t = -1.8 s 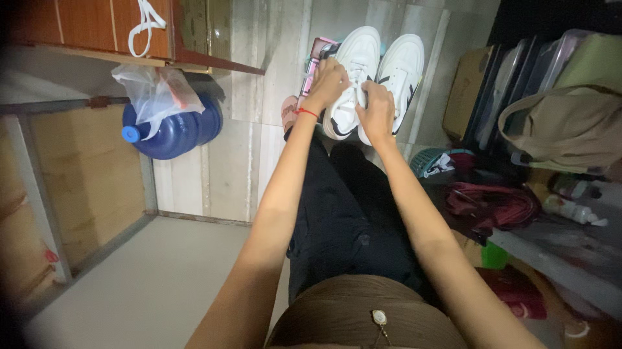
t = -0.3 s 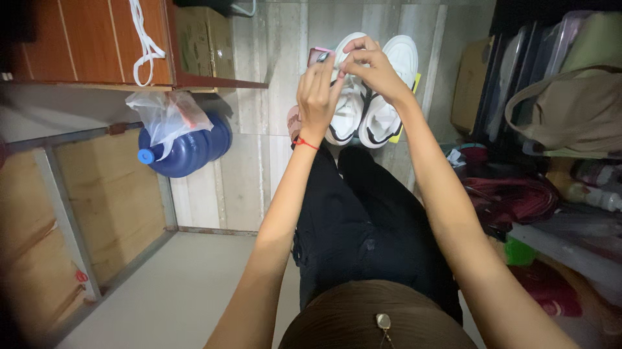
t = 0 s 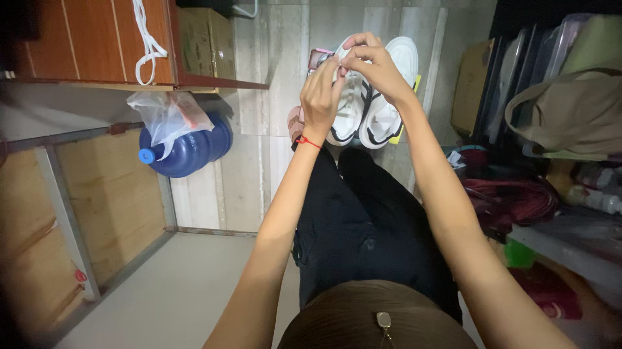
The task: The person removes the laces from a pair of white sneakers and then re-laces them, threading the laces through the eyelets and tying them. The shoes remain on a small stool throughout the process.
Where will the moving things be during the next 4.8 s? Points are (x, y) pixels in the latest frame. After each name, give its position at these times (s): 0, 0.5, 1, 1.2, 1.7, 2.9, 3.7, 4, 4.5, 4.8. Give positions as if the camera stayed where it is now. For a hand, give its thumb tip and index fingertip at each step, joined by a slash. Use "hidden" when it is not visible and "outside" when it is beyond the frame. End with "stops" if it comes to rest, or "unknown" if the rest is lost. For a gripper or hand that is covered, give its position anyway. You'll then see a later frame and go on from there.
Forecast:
white shoelace: (344, 66) (344, 69) (329, 60) (326, 65) (342, 77) (343, 80) (375, 97) (396, 101) (412, 100) (427, 103)
left hand: (340, 74)/(333, 59) (330, 83)/(334, 70) (310, 72)/(305, 64) (308, 74)/(301, 64) (338, 80)/(335, 70) (341, 102)/(329, 79) (338, 105)/(323, 82) (339, 107)/(339, 87) (358, 96)/(363, 90) (372, 94)/(369, 94)
right hand: (345, 63)/(344, 71) (354, 57)/(351, 68) (348, 60)/(355, 56) (338, 94)/(341, 89) (345, 97)/(348, 97) (347, 93)/(349, 93) (458, 122)/(461, 119) (518, 134)/(523, 128) (552, 147)/(559, 141) (542, 142)/(547, 135)

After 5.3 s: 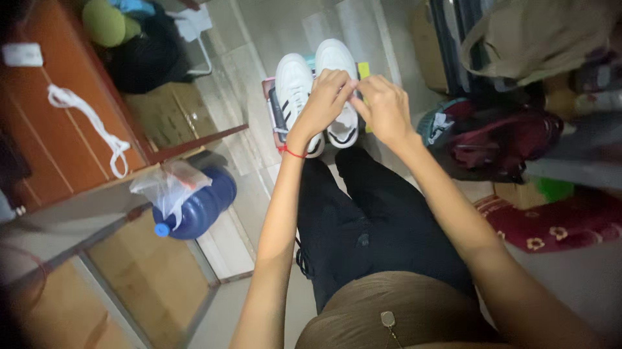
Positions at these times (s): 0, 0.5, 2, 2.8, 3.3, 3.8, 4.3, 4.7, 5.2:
white shoelace: (303, 95) (321, 90) (304, 96) (296, 129) (304, 128) (301, 120) (295, 121) (290, 123) (295, 120)
left hand: (354, 87)/(347, 92) (318, 73)/(315, 79) (309, 116)/(307, 114) (241, 188)/(241, 190) (277, 194)/(263, 191) (298, 128)/(291, 134) (280, 117)/(280, 123) (266, 112)/(266, 118) (287, 117)/(278, 104)
right hand: (353, 101)/(356, 87) (329, 87)/(327, 82) (309, 123)/(308, 101) (307, 118)/(307, 102) (310, 119)/(306, 103) (310, 120)/(300, 110) (310, 114)/(302, 104) (290, 115)/(290, 113) (285, 111)/(285, 109)

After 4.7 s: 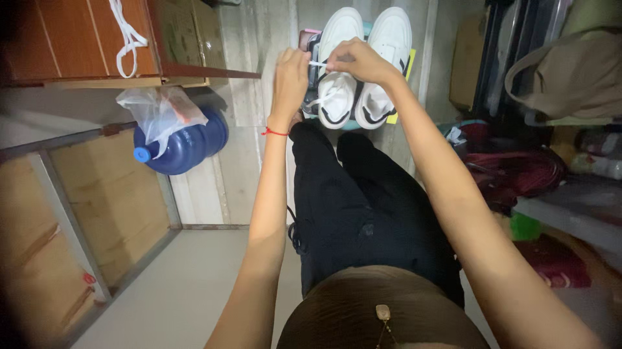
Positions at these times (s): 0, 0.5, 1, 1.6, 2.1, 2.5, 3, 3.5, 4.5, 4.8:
white shoelace: (328, 78) (335, 75) (333, 73) (326, 65) (336, 62) (339, 63) (335, 68) (340, 72) (371, 82) (373, 87)
left hand: (307, 56)/(305, 62) (328, 69)/(325, 51) (314, 84)/(319, 68) (315, 75)/(306, 63) (329, 61)/(316, 43) (334, 63)/(327, 44) (334, 84)/(319, 53) (328, 82)/(302, 56) (328, 81)/(324, 65) (327, 81)/(324, 72)
right hand: (330, 69)/(330, 67) (328, 62)/(328, 60) (331, 46)/(333, 58) (342, 38)/(350, 22) (337, 83)/(338, 77) (336, 80)/(338, 73) (341, 77)/(342, 73) (377, 88)/(378, 84) (491, 126)/(493, 113) (486, 126)/(489, 117)

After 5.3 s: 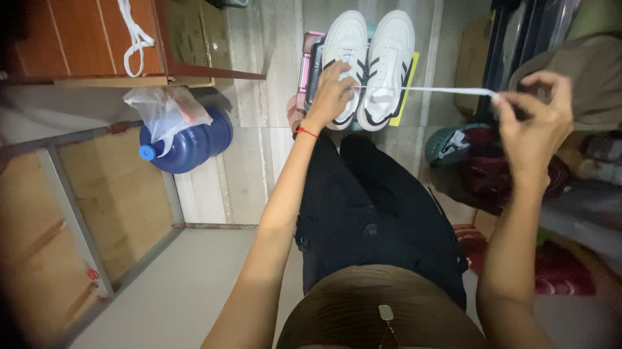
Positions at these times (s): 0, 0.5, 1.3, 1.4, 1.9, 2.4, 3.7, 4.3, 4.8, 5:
white shoelace: (394, 88) (352, 96) (344, 97) (345, 99) (348, 101) (350, 106) (343, 85) (342, 82) (347, 77) (349, 75)
left hand: (350, 94)/(354, 85) (328, 106)/(326, 97) (343, 112)/(342, 112) (345, 114)/(344, 115) (358, 122)/(354, 127) (337, 107)/(337, 115) (343, 86)/(343, 83) (344, 80)/(340, 79) (343, 79)/(341, 74) (341, 78)/(344, 72)
right hand: (500, 111)/(501, 100) (385, 107)/(387, 104) (357, 104)/(351, 88) (356, 101)/(351, 91) (348, 96)/(350, 91) (348, 96)/(347, 97) (351, 74)/(346, 73) (347, 72)/(346, 71) (350, 80)/(347, 73) (351, 82)/(351, 71)

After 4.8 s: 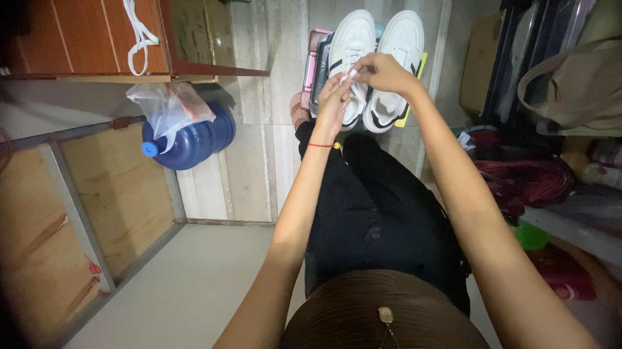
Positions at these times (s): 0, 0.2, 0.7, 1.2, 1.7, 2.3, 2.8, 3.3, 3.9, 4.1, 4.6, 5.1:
white shoelace: (353, 78) (355, 76) (368, 71) (356, 78) (353, 78) (354, 68) (357, 68) (352, 70) (353, 72) (350, 75) (350, 77) (345, 76)
left hand: (349, 80)/(346, 75) (347, 79)/(350, 73) (354, 80)/(356, 72) (354, 81)/(354, 76) (333, 80)/(330, 77) (346, 75)/(350, 59) (350, 77)/(360, 52) (348, 71)/(349, 49) (353, 59)/(355, 67) (339, 61)/(334, 65) (280, 43)/(273, 48) (153, 23)/(122, 30)
right hand: (356, 81)/(353, 73) (356, 83)/(357, 72) (405, 59)/(409, 56) (362, 80)/(360, 71) (380, 79)/(385, 76) (362, 66)/(357, 60) (360, 70)/(359, 59) (356, 66)/(357, 72) (358, 74)/(363, 69) (363, 80)/(371, 78) (386, 84)/(391, 73) (386, 84)/(388, 79)

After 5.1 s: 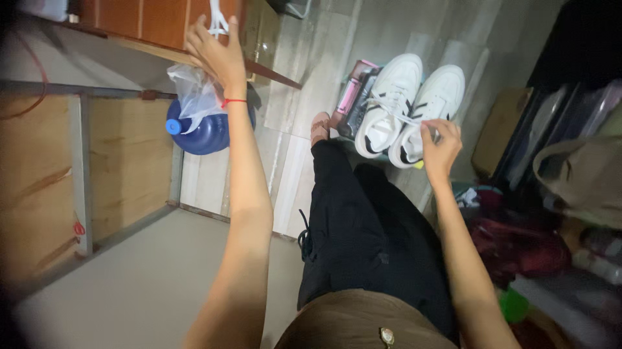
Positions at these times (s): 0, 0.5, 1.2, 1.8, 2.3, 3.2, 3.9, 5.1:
white shoelace: (395, 111) (387, 122) (415, 111) stops
white shoelace: (217, 19) (216, 15) (282, 37) (311, 49) (283, 61) (405, 68) (497, 51) (488, 90)
left hand: (234, 19)/(204, 17) (220, 31)/(216, 33) (282, 39)/(285, 34) (283, 44)/(292, 32) (141, 22)/(151, 39) (360, 49)/(359, 63) (482, 32)/(483, 27) unknown
right hand: (424, 128)/(426, 125) (416, 136)/(418, 131) (290, 52)/(282, 20) (331, 17)/(322, 27) (361, 37)/(366, 43) (475, 33)/(471, 40) (516, 45)/(503, 42) (492, 75)/(485, 74)

